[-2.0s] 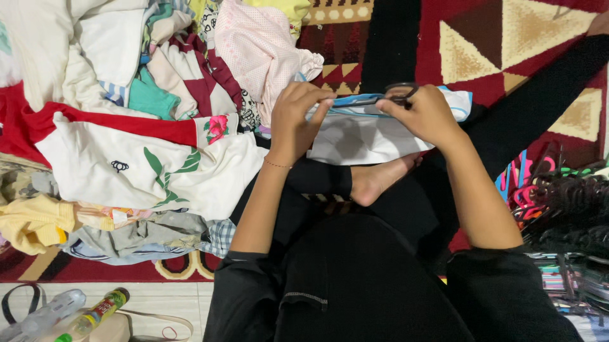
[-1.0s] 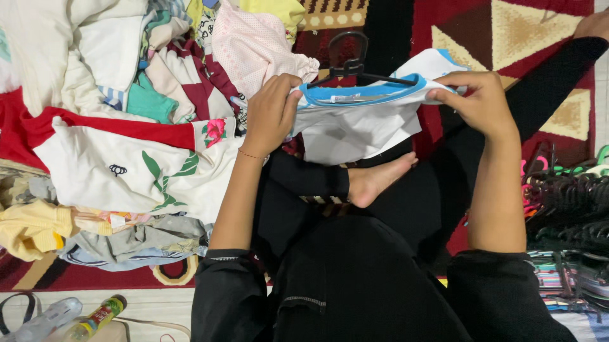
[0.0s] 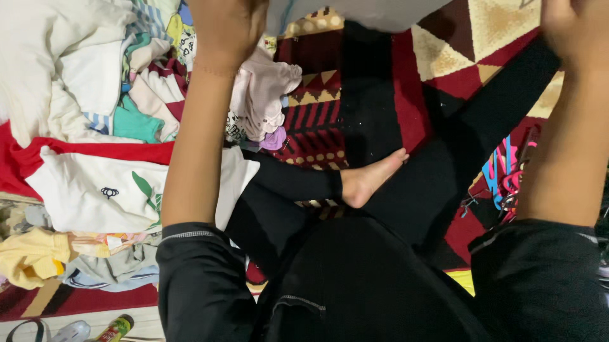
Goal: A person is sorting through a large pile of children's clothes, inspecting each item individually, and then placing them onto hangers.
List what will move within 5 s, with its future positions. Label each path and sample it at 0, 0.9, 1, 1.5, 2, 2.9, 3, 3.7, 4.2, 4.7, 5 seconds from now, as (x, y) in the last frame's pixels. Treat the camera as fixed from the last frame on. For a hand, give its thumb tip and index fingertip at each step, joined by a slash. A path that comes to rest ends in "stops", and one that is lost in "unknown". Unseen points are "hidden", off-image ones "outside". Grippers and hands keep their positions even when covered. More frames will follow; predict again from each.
white T-shirt with blue trim: (366, 11) (358, 94) (357, 92) (362, 70) (366, 71) (378, 57) (360, 74) (359, 91) stops
black plastic hanger: hidden (365, 167) (369, 158) (376, 120) (387, 50) (379, 111) (376, 136) (365, 48) (354, 48) stops
left hand: (273, 5)/(278, 4) (313, 161)/(319, 150) (317, 156)/(319, 151) (310, 111)/(315, 109) (296, 63)/(301, 59) (295, 98)/(316, 98) (303, 127)/(318, 125) (296, 76)/(293, 63) (308, 120)/(298, 128) (307, 126)/(297, 127) (303, 121)/(297, 127)

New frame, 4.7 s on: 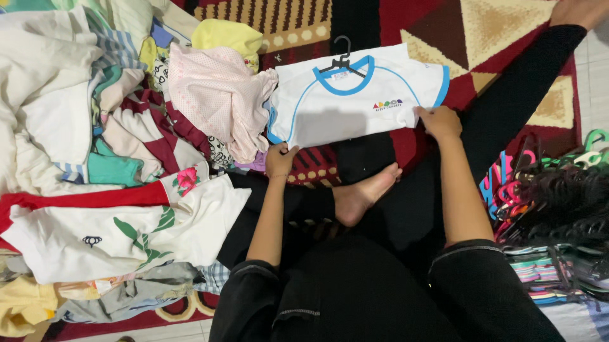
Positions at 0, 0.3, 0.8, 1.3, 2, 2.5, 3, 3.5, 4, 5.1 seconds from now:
white T-shirt with blue trim: (350, 106) (349, 105) (347, 124) (344, 123) (354, 123) (371, 100) (432, 0) (404, 57) (401, 64) (403, 64)
black plastic hanger: (342, 64) (340, 66) (343, 77) (337, 70) (343, 69) (355, 65) (381, 31) outside (404, 7) (407, 10)
left hand: (298, 146)/(288, 146) (293, 144)/(288, 149) (292, 161)/(285, 158) (293, 162)/(285, 159) (293, 149)/(281, 148) (297, 120)/(294, 115) (341, 9)/outside (339, 85)/(331, 83) (333, 87)/(327, 91) (330, 66)/(322, 46)
right hand: (416, 110)/(426, 118) (423, 111)/(422, 112) (378, 85)/(377, 86) (363, 69)/(357, 70) (417, 118)/(433, 126) (444, 99)/(461, 84) unknown

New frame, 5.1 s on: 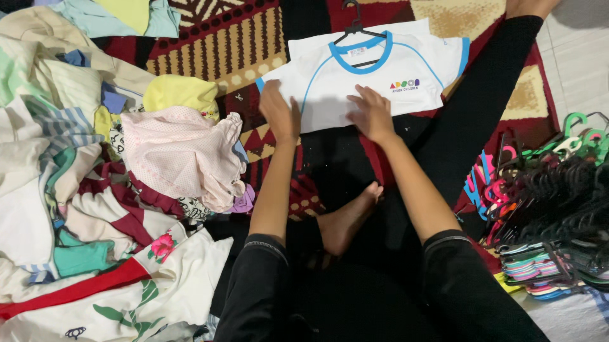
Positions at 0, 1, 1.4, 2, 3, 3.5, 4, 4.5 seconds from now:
white T-shirt with green tie print: (128, 306) (128, 306) (128, 306) (128, 306) (128, 306) (128, 306) (134, 316) (159, 317)
red garment with floral panel: (86, 285) (86, 285) (86, 285) (86, 285) (86, 285) (73, 264) (105, 248) (84, 277)
left hand: (289, 100)/(277, 84) (321, 118)/(312, 89) (321, 117)/(312, 88) (308, 127)/(287, 103) (302, 223)/(300, 220) (280, 217)/(274, 207) (155, 332)/(161, 320) (174, 340)/(135, 337)
right hand: (349, 113)/(352, 91) (462, 60)/(467, 42) (461, 54)/(462, 35) (397, 90)/(411, 64) (169, 242)/(160, 231) (137, 225)/(142, 229) (189, 190)/(180, 184) (185, 294)/(182, 290)

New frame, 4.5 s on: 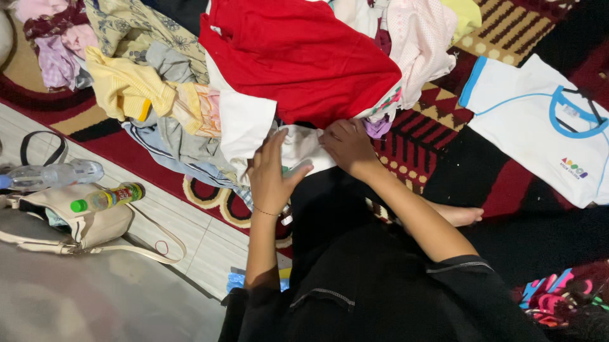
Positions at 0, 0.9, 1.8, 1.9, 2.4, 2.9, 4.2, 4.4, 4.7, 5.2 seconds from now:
white T-shirt with green tie print: (281, 141) (429, 135) (445, 153) (457, 174) (476, 157) (473, 156) (488, 195) (478, 220) (450, 185) outside
left hand: (300, 165)/(278, 134) (403, 133)/(412, 111) (428, 108)/(425, 112) (434, 105)/(430, 110) (431, 110)/(455, 99) (420, 139)/(421, 137) (453, 184)/(461, 191) (500, 210)/(497, 211) (495, 130)/(482, 140) unknown
right hand: (321, 144)/(322, 139) (495, 158)/(502, 143) (520, 180)/(518, 172) (572, 195)/(571, 186) (529, 169)/(531, 161) (439, 204)/(438, 204) (545, 244)/(541, 236) (519, 291)/(521, 242) (489, 254)/(503, 259) outside

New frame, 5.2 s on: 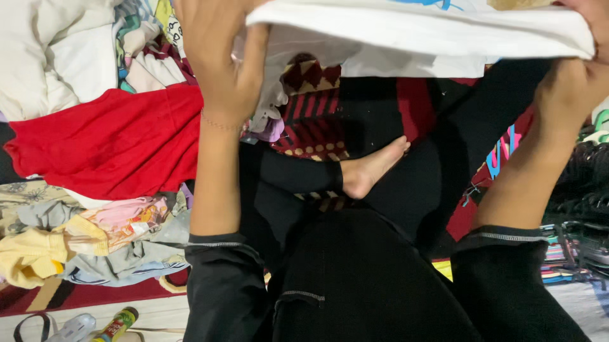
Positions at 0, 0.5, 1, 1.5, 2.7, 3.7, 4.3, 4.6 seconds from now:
white T-shirt with green tie print: (409, 30) (356, 93) (351, 92) (363, 124) (358, 130) stops
right hand: (556, 28)/(556, 6) (436, 150)/(420, 147) (413, 126)/(417, 101) (444, 154)/(441, 138) (398, 76)/(401, 60) (437, 79)/(442, 75) (393, 66)/(405, 52) (395, 63)/(397, 64)

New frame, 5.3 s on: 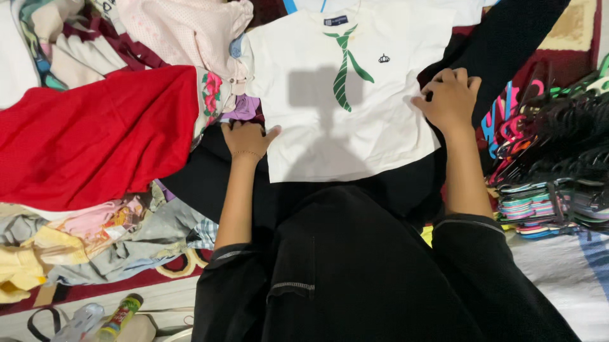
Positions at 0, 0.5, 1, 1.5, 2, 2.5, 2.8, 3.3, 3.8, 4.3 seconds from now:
left hand: (278, 130)/(258, 133) (272, 134)/(273, 132) (282, 148)/(278, 129) (317, 172)/(323, 167) (331, 106)/(331, 92) (301, 81)/(276, 60) (330, 76)/(322, 43) (289, 53)/(268, 25) (269, 63)/(253, 43) (280, 39)/(275, 31)
right hand: (416, 100)/(424, 100) (425, 110)/(433, 100) (437, 120)/(433, 108) (379, 170)/(379, 170) (343, 98)/(341, 82) (366, 54)/(386, 31) (327, 68)/(327, 37) (395, 22)/outside (444, 15)/(449, 14) (385, 17)/(390, 16)

